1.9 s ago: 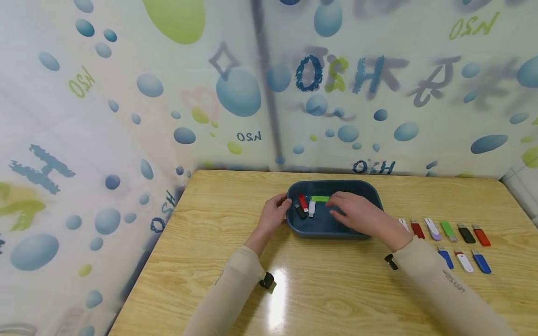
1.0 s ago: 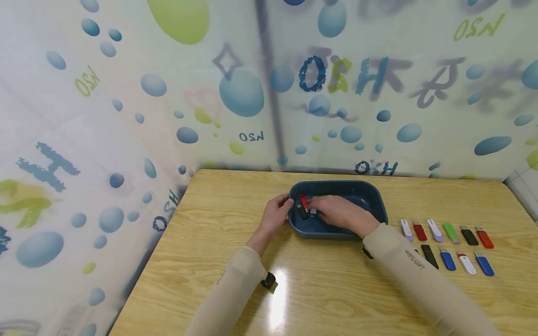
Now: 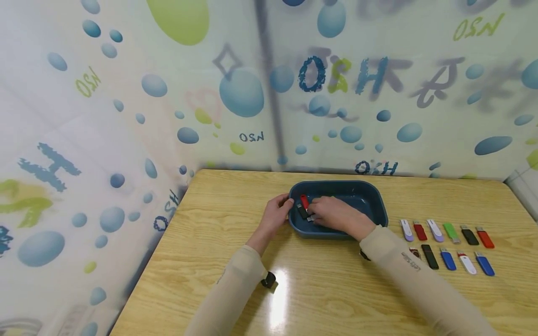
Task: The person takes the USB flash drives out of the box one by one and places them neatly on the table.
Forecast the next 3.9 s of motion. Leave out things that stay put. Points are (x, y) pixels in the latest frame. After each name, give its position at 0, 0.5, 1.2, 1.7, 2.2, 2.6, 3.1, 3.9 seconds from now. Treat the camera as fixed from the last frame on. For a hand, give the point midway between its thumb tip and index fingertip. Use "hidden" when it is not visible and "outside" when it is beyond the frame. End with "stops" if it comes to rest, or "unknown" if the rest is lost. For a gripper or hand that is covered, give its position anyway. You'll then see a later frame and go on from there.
white USB flash drive: (312, 217) (312, 218) (312, 219) (322, 213) (350, 216) (375, 218) (410, 226) (474, 239)
right hand: (307, 220) (307, 220) (307, 221) (318, 217) (345, 218) (370, 221) (403, 229) (470, 239)

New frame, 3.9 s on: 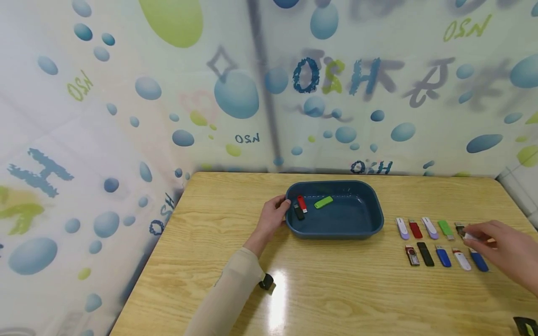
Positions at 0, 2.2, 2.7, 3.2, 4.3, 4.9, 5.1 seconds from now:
white USB flash drive: (468, 236) hidden hidden hidden (497, 262) stops

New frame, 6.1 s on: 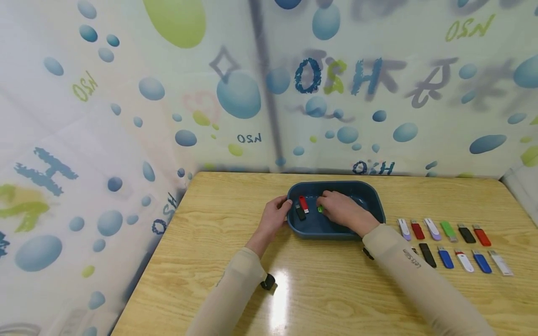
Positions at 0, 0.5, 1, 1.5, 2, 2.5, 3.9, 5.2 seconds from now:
green USB flash drive: (320, 207) (324, 201) (343, 196) (370, 194) (391, 190) (397, 194) (396, 208) (397, 206)
right hand: (315, 211) (319, 206) (338, 200) (364, 197) (384, 193) (391, 194) (393, 200) (301, 212)

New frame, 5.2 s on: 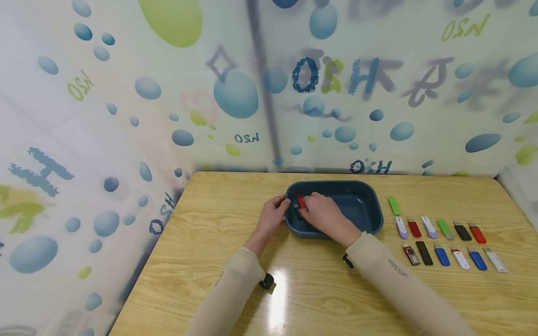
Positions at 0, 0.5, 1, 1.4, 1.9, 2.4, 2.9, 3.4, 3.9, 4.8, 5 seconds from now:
black USB flash drive: (298, 210) (297, 209) (296, 212) (296, 214) (300, 212) (314, 206) (327, 201) (346, 195) (373, 194) (406, 197) (408, 199)
right hand: (299, 211) (294, 211) (291, 214) (293, 216) (298, 214) (308, 207) (320, 204) (340, 199) (367, 196) (403, 200) (404, 204)

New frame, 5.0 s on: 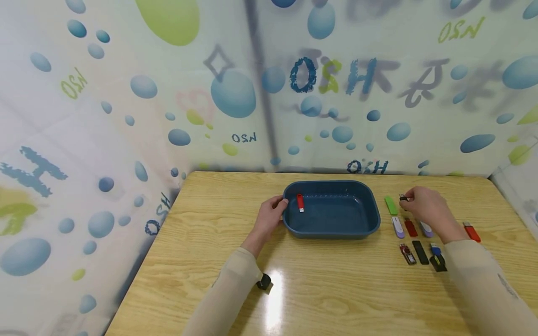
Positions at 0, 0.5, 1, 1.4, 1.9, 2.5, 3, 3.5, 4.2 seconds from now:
right hand: (401, 204) (400, 207) (400, 207) (401, 204) (382, 187) (328, 198) (301, 206) (294, 212) (294, 210)

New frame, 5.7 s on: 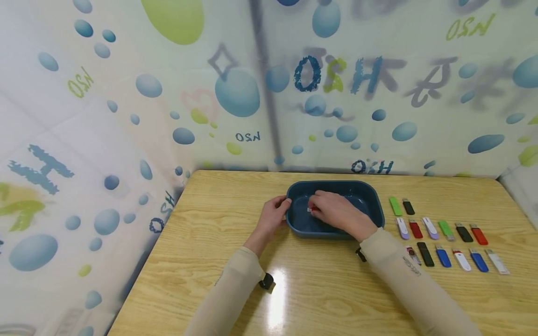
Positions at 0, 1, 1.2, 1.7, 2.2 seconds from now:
red USB flash drive: (310, 209) (358, 190) (370, 187) (399, 187) hidden
right hand: (307, 212) (352, 195) (364, 193) (394, 192) unknown

